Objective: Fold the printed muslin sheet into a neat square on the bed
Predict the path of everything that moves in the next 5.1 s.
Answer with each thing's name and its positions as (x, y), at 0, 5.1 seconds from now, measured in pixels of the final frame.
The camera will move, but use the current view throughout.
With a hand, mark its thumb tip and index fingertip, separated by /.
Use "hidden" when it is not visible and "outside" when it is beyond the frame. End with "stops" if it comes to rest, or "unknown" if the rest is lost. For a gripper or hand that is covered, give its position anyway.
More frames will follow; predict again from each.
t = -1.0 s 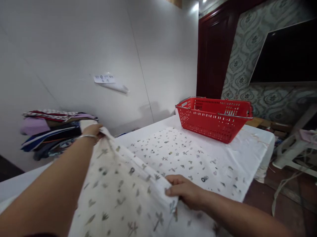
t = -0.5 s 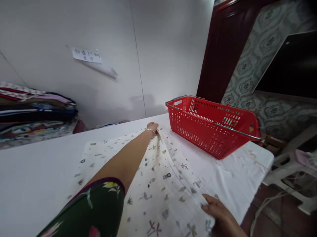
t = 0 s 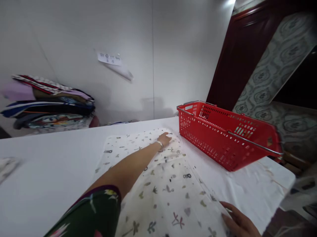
white muslin sheet with small prints: (161, 181) (151, 188)
left hand: (170, 137)/(168, 137) (101, 151)/(96, 143)

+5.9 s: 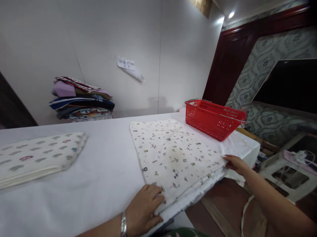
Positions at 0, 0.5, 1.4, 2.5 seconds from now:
left hand: (162, 223)/(166, 205) (158, 208)/(161, 213) (179, 191)/(181, 193) (153, 221)/(168, 207)
right hand: (223, 158)/(224, 155) (224, 157)/(225, 154) (215, 172)/(209, 168) (224, 163)/(223, 162)

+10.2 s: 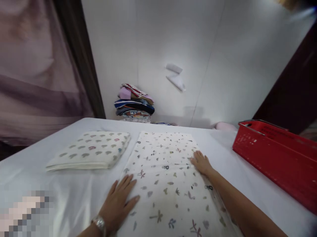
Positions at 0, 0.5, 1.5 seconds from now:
white muslin sheet with small prints: (166, 178) (164, 178) (165, 188)
left hand: (134, 199)/(136, 182) (149, 150)/(145, 144) (139, 168)/(136, 157)
right hand: (191, 160)/(194, 153) (196, 180)/(199, 168) (197, 189)/(197, 174)

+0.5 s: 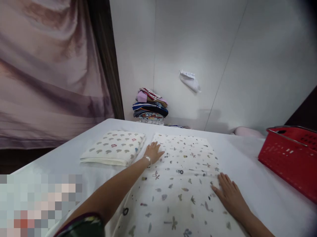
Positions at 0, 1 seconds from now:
white muslin sheet with small prints: (178, 181) (179, 192)
left hand: (164, 151)/(160, 145) (154, 168)/(151, 157)
right hand: (214, 189)/(217, 176) (216, 200)/(216, 183)

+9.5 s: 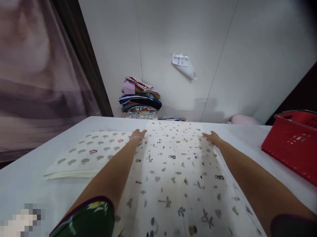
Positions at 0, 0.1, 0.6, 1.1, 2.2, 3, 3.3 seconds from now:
white muslin sheet with small prints: (174, 171) (174, 170) (176, 177) (181, 189) (176, 183) (173, 185) (178, 185)
left hand: (147, 128)/(141, 127) (147, 134)/(141, 132) (127, 188)/(120, 174) (121, 226)/(122, 202) outside outside outside/(228, 236)
right hand: (203, 132)/(211, 129) (205, 136)/(213, 133) (236, 188)/(235, 175) outside/(260, 205) outside/(270, 210) outside/(270, 211) outside/(272, 214)

